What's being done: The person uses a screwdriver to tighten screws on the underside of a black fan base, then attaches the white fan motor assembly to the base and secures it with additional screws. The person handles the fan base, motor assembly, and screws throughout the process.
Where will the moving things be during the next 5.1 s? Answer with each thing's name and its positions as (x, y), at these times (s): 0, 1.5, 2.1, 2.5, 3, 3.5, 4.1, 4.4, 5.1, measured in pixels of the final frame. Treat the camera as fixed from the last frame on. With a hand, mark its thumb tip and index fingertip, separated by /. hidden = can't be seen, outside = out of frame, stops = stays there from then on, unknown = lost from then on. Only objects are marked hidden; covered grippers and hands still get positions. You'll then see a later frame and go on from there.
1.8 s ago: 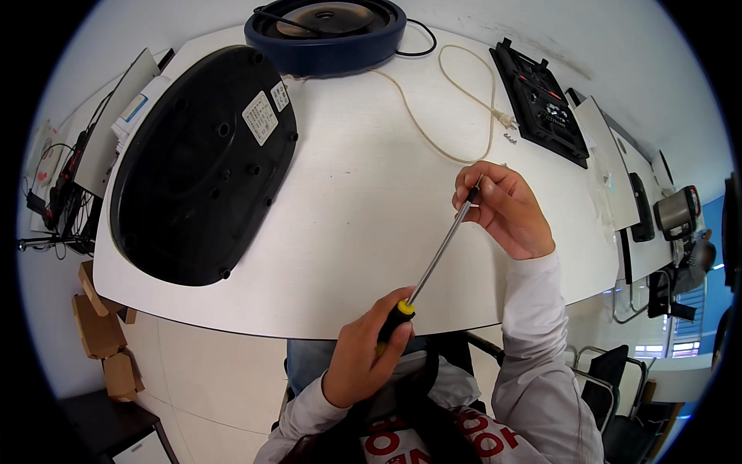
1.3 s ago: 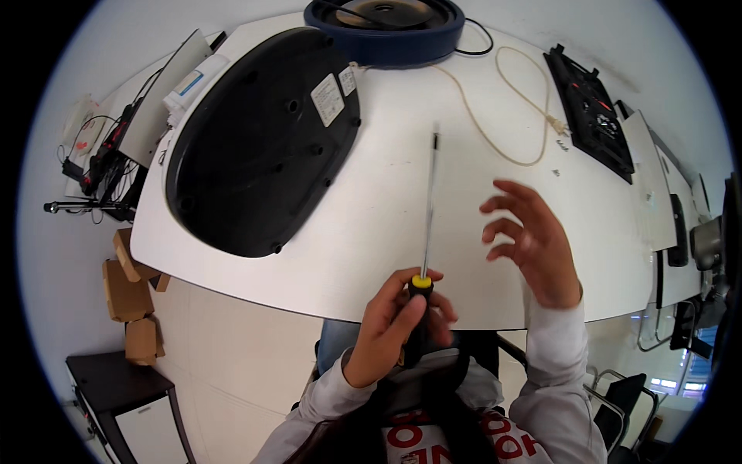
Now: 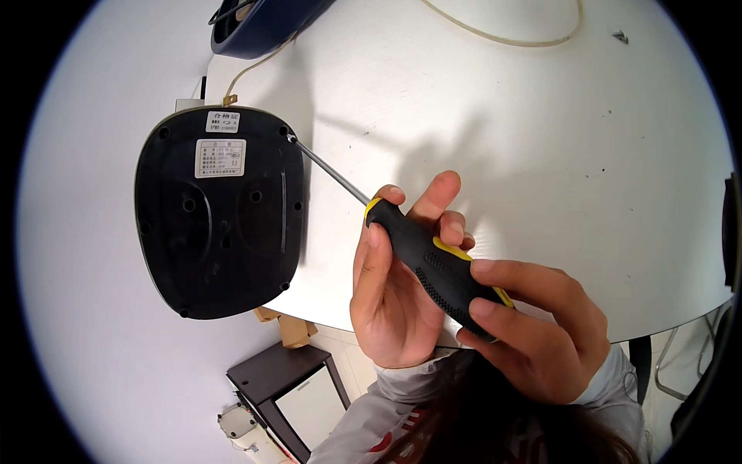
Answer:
black and yellow screwdriver: (388, 218) (370, 154) (363, 148) (377, 147) (377, 136) (358, 124) (364, 126) (381, 134) (390, 137)
small silver screw: (291, 138) (249, 169) hidden hidden hidden hidden hidden hidden hidden
left hand: (364, 228)/(391, 192) (360, 149)/(388, 109) (358, 144)/(388, 105) (375, 149)/(412, 108) (373, 159)/(408, 109) (376, 142)/(410, 95) (394, 127)/(441, 86) (406, 141)/(440, 97) (419, 153)/(457, 107)
right hand: (468, 328)/(485, 305) (518, 216)/(513, 156) (506, 211)/(502, 149) (498, 186)/(508, 130) (493, 180)/(520, 137) (483, 169)/(490, 79) (484, 161)/(484, 84) (493, 164)/(513, 118) (495, 175)/(521, 139)

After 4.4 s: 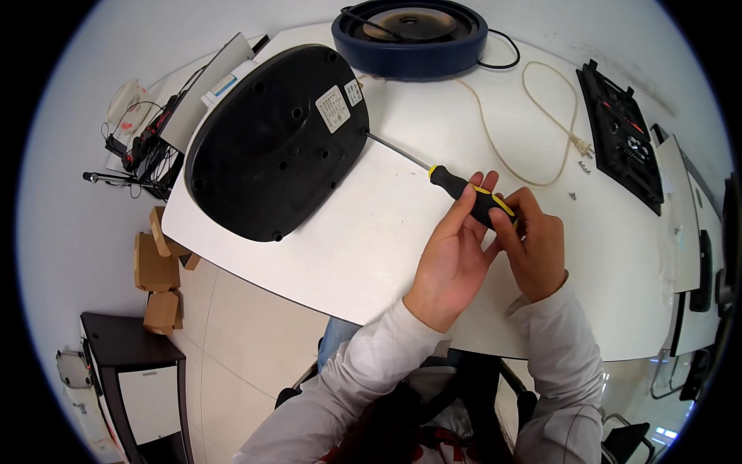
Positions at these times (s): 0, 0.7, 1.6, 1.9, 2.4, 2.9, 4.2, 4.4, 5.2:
left hand: (464, 186)/(478, 177) (462, 196)/(482, 187) (448, 179)/(463, 164) (455, 190)/(469, 177) (451, 187)/(463, 176) (452, 185)/(466, 174) (455, 191)/(471, 181) (455, 193)/(469, 183) (452, 190)/(464, 174)
right hand: (487, 221)/(505, 205) (481, 229)/(499, 219) (487, 226)/(507, 196) (488, 227)/(504, 213) (489, 227)/(507, 198) (487, 225)/(502, 199) (494, 220)/(515, 189) (495, 216)/(518, 190) (483, 231)/(493, 192)

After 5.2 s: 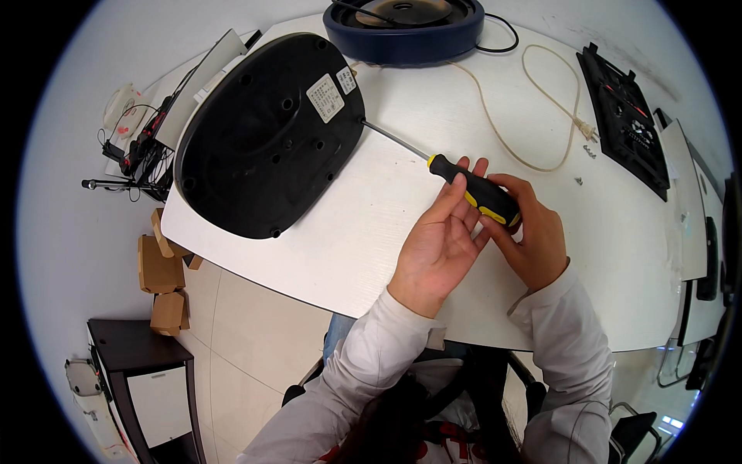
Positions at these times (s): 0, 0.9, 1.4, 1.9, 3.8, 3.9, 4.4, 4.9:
black and yellow screwdriver: (439, 166) (440, 166) (440, 156) (432, 165) (501, 262) (495, 240) (463, 167) (455, 155)
black oval appliance base with labels: (269, 136) (269, 136) (269, 136) (269, 136) (273, 130) (272, 130) (250, 137) (250, 137)
left hand: (454, 177)/(467, 161) (456, 179)/(468, 162) (454, 173)/(463, 154) (457, 188)/(468, 173) (228, 180)/(164, 155) (225, 181)/(152, 172) (223, 210)/(185, 201) (223, 210)/(186, 201)
right hand: (488, 219)/(497, 179) (483, 215)/(494, 194) (484, 208)/(503, 183) (467, 209)/(482, 178) (570, 269)/(564, 262) (570, 263)/(563, 247) (520, 218)/(517, 171) (505, 195)/(505, 160)

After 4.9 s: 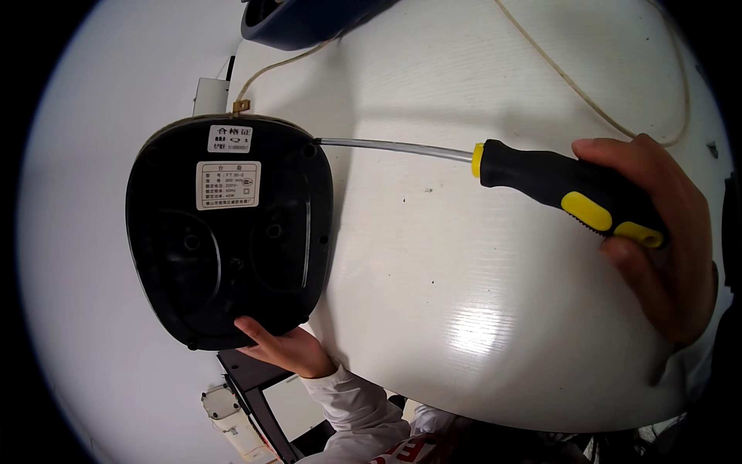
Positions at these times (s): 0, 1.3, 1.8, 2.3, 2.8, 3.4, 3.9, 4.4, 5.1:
black and yellow screwdriver: (493, 164) (439, 169) (457, 187) (457, 175) (453, 186) (438, 157) (460, 164) (534, 190) hidden
black oval appliance base with labels: (230, 231) (235, 235) (236, 232) (235, 233) (233, 234) (230, 214) (249, 218) (247, 218) (239, 225)
left hand: (237, 327)/(217, 307) (242, 330)/(222, 309) (242, 332)/(218, 308) (242, 333)/(219, 310) (241, 332)/(217, 309) (237, 315)/(218, 297) (255, 298)/(227, 294) (267, 290)/(229, 288) (266, 299)/(230, 291)
right hand: (600, 244)/(595, 144) (587, 213)/(557, 139) (603, 241)/(574, 206) (596, 228)/(569, 171) (590, 240)/(558, 198) (573, 222)/(532, 158) (551, 228)/(564, 166) (651, 271)/(646, 219) unknown

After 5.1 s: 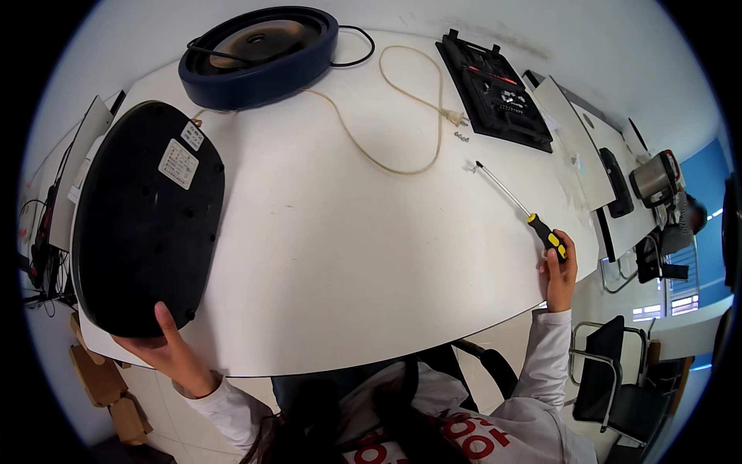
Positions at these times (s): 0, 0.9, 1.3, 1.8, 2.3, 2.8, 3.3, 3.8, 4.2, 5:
black and yellow screwdriver: (529, 215) (434, 235) (448, 243) (472, 229) (468, 245) (467, 249) (462, 255) (461, 257) (460, 257) (453, 264)
small silver screw: (468, 167) (325, 213) (328, 230) (357, 196) (381, 169) stops
small silver screw: (474, 168) (332, 210) (347, 210) (384, 183) (372, 213) (360, 220) (353, 224) (350, 231) (345, 233) (341, 247)
left hand: (153, 303)/(110, 302) (300, 262)/(277, 218) (321, 240)/(315, 235) (356, 181)/(354, 177) (372, 235)/(375, 216) (364, 235)/(362, 224) (353, 235)/(353, 226) (349, 243)/(351, 233) (344, 246)/(347, 235) (340, 257)/(347, 245)
right hand: (550, 248)/(554, 231) (486, 260)/(481, 232) (497, 271)/(492, 244) (511, 263)/(511, 239) (512, 270)/(510, 247) (510, 273)/(508, 249) (507, 276)/(505, 251) (506, 276)/(505, 251) (505, 278)/(503, 253) (501, 282)/(499, 257)

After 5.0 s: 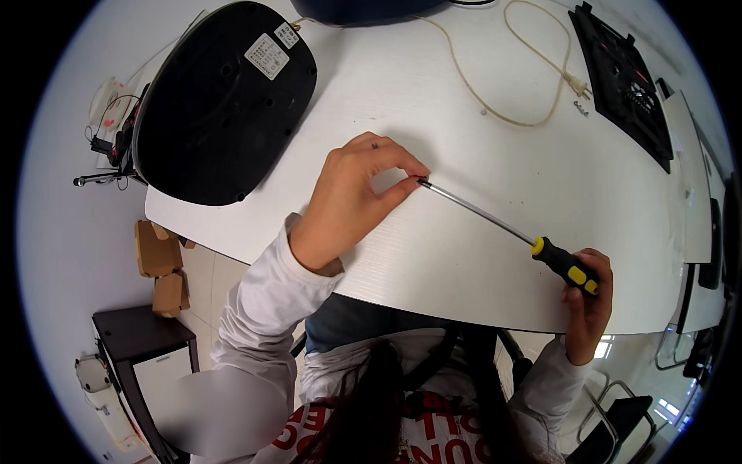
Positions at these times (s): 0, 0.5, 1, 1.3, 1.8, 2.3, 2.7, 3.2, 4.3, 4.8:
black and yellow screwdriver: (530, 242) (534, 238) (527, 239) (521, 243) (517, 246) (519, 242) (509, 251) (475, 256) (409, 177) (314, 205)
black oval appliance base with labels: (224, 103) (224, 103) (224, 103) (224, 103) (224, 103) (224, 103) (224, 103) (190, 97) (142, 114) (151, 115)
small silver screw: (419, 179) (419, 168) (417, 178) (413, 190) (410, 192) (411, 182) (387, 164) (347, 176) (251, 114) (196, 152)
left hand: (408, 184)/(418, 173) (409, 176)/(413, 165) (403, 183)/(411, 173) (400, 190)/(410, 183) (401, 192)/(403, 189) (397, 193)/(410, 177) (196, 200)/(128, 210) (171, 176)/(167, 158) (121, 197)/(137, 173) (124, 214)/(135, 182)
right hand: (571, 287)/(580, 257) (574, 284)/(586, 255) (571, 288)/(581, 255) (565, 289)/(578, 258) (562, 292)/(573, 261) (564, 287)/(574, 256) (554, 304)/(565, 272) (529, 312)/(549, 272) (476, 301)/(562, 227) (373, 320)/(460, 250)

